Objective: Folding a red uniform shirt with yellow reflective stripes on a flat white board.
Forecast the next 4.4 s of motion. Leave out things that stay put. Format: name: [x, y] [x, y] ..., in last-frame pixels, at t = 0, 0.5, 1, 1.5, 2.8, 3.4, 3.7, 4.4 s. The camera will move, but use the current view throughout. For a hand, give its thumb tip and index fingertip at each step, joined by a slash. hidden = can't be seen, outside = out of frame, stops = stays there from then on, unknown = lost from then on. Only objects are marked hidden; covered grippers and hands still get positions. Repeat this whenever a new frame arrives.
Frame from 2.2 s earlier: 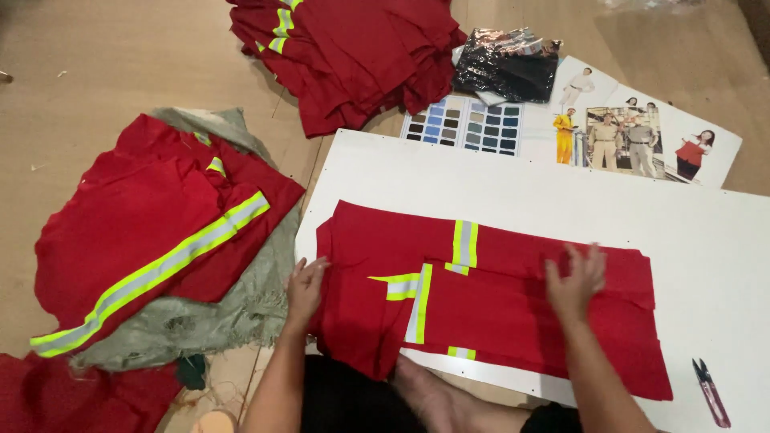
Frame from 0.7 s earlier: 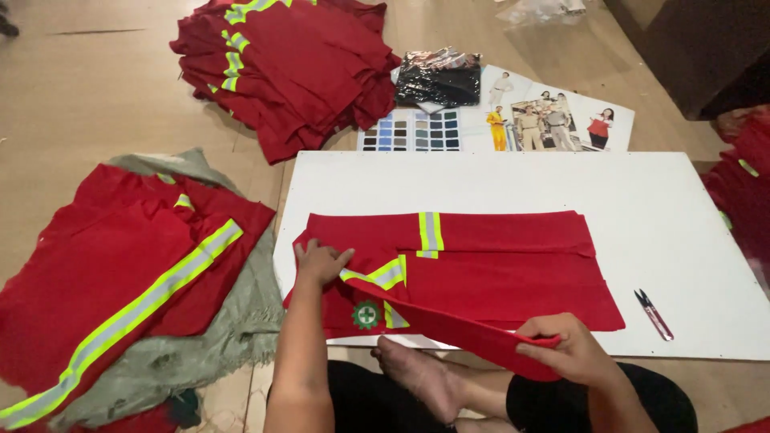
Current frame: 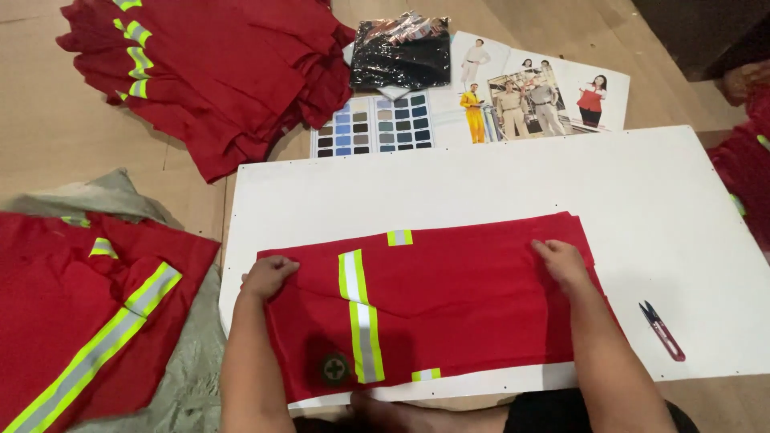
left hand: [300, 267]/[293, 270] [303, 259]/[295, 263] [344, 260]/[337, 249] [326, 264]/[322, 259] [359, 254]/[361, 246] [348, 252]/[338, 261] [368, 302]/[342, 259] [344, 279]/[340, 295]
right hand: [535, 242]/[541, 247] [539, 243]/[545, 240] [551, 242]/[555, 243] [556, 232]/[565, 237] [385, 276]/[388, 271] [366, 304]/[363, 312] [372, 356]/[364, 353] [542, 279]/[545, 275]

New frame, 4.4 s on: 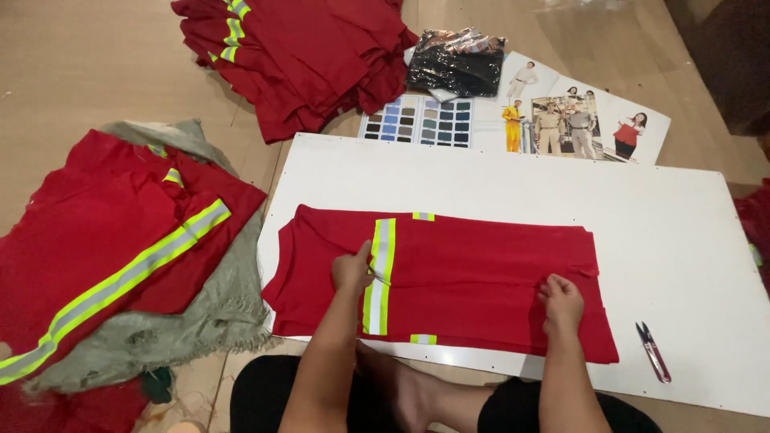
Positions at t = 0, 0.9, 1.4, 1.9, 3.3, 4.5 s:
left hand: [369, 244]/[362, 260] [389, 245]/[367, 250] [376, 256]/[345, 244] [433, 270]/[410, 237] [432, 262]/[410, 234] [435, 269]/[410, 232]
right hand: [550, 277]/[554, 276] [549, 277]/[552, 277] [569, 274]/[571, 275] [550, 257]/[565, 261] [573, 256]/[579, 262] [628, 235]/[617, 234]

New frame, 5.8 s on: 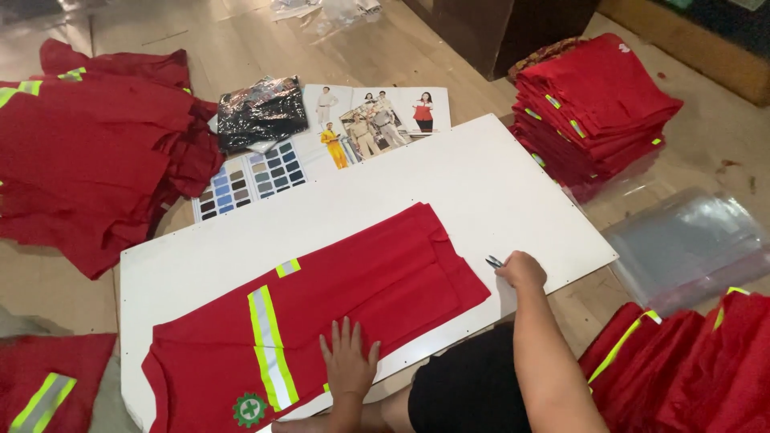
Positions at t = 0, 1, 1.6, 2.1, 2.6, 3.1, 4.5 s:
red polo shirt with reflective stripes: [319, 319] [319, 319] [319, 319] [319, 319] [319, 319] [319, 319] [293, 333]
red thread snips: [497, 265] [458, 245] [455, 243] [455, 246] [474, 237] [493, 249] [493, 249]
left hand: [377, 342]/[354, 326] [375, 341]/[355, 326] [375, 342]/[355, 326] [374, 341]/[354, 326] [374, 342]/[354, 326] [407, 313]/[387, 293] [363, 291]/[352, 281]
right hand: [500, 273]/[506, 271] [462, 243]/[455, 253] [456, 237]/[452, 250] [454, 237]/[454, 244] [472, 237]/[476, 241] [459, 243]/[468, 236] [369, 254]/[365, 237]

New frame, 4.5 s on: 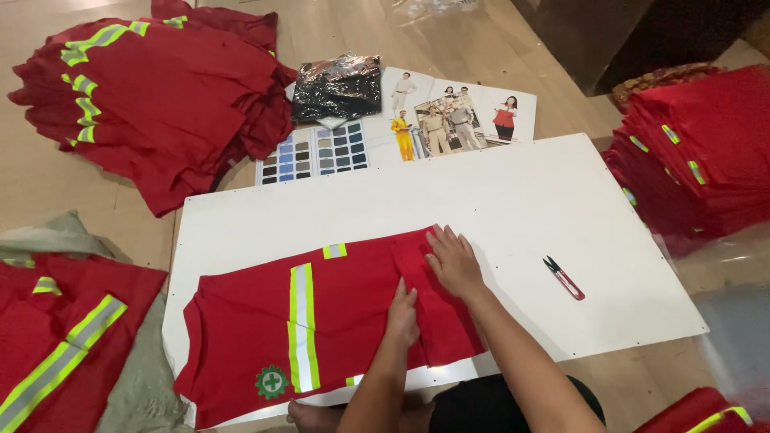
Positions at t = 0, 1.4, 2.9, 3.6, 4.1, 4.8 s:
red polo shirt with reflective stripes: [337, 315] [331, 318] [316, 335] [297, 332] [299, 320] [310, 291]
left hand: [412, 288]/[402, 274] [410, 295]/[391, 269] [362, 299]/[362, 266] [252, 355]/[251, 327] [244, 359]/[240, 362] [314, 350]/[308, 351]
right hand: [428, 254]/[428, 235] [428, 346]/[431, 307] [365, 419]/[355, 378] [349, 414]/[351, 378] [359, 397]/[358, 381] [365, 319]/[382, 310]

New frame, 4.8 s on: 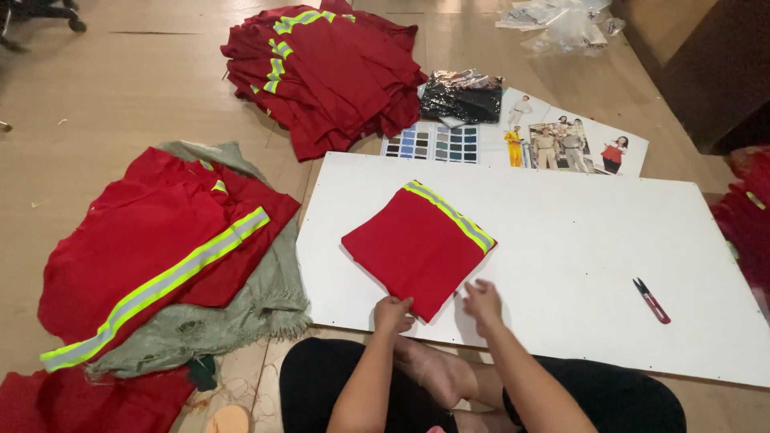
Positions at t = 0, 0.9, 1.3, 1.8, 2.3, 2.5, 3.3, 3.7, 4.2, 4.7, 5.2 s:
red polo shirt with reflective stripes: [419, 249] [471, 277] [474, 282] [467, 280] [463, 281] [462, 288] [463, 309] [461, 289] [466, 296] [460, 293] [467, 288]
left hand: [408, 300]/[400, 302] [406, 308]/[400, 320] [437, 329]/[430, 335] [415, 313]/[404, 313] [416, 314]/[402, 312] [413, 317]/[397, 308] [420, 230]/[408, 250] [410, 220]/[406, 232] [411, 219]/[403, 227] [461, 250]/[436, 230] [462, 266]/[466, 243]
right hand: [465, 282]/[477, 282] [543, 297]/[553, 297] [547, 305]/[550, 310] [535, 309]/[538, 317] [533, 301]/[540, 304] [519, 317]/[530, 317] [514, 244]/[522, 262] [519, 225]/[522, 241] [514, 228]/[520, 239] [472, 250]/[487, 234] [464, 256]/[460, 235]

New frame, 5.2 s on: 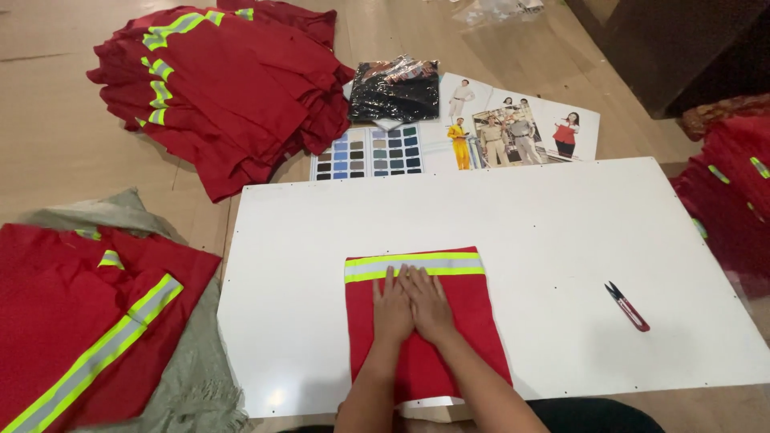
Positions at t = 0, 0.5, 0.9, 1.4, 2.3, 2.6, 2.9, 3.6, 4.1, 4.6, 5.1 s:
red polo shirt with reflective stripes: [423, 325] [417, 326] [419, 328] [416, 325] [426, 320] [425, 319] [437, 349] [429, 326] [425, 320] [424, 332] [425, 331]
left hand: [413, 302]/[414, 273] [368, 275]/[346, 269] [353, 257]/[348, 266] [387, 276]/[365, 261] [382, 374]/[356, 359] [377, 360]/[365, 361] [358, 361]/[347, 337] [331, 344]/[326, 343] [359, 360]/[356, 366] [350, 305]/[350, 313] [353, 294]/[349, 300]
right hand: [412, 293]/[404, 270] [440, 268]/[469, 252] [426, 265]/[441, 248] [433, 268]/[456, 251] [484, 362]/[499, 353] [486, 345]/[498, 345] [524, 330]/[519, 313] [500, 319]/[503, 313] [488, 329]/[494, 333] [473, 286]/[479, 288] [475, 272]/[474, 280]

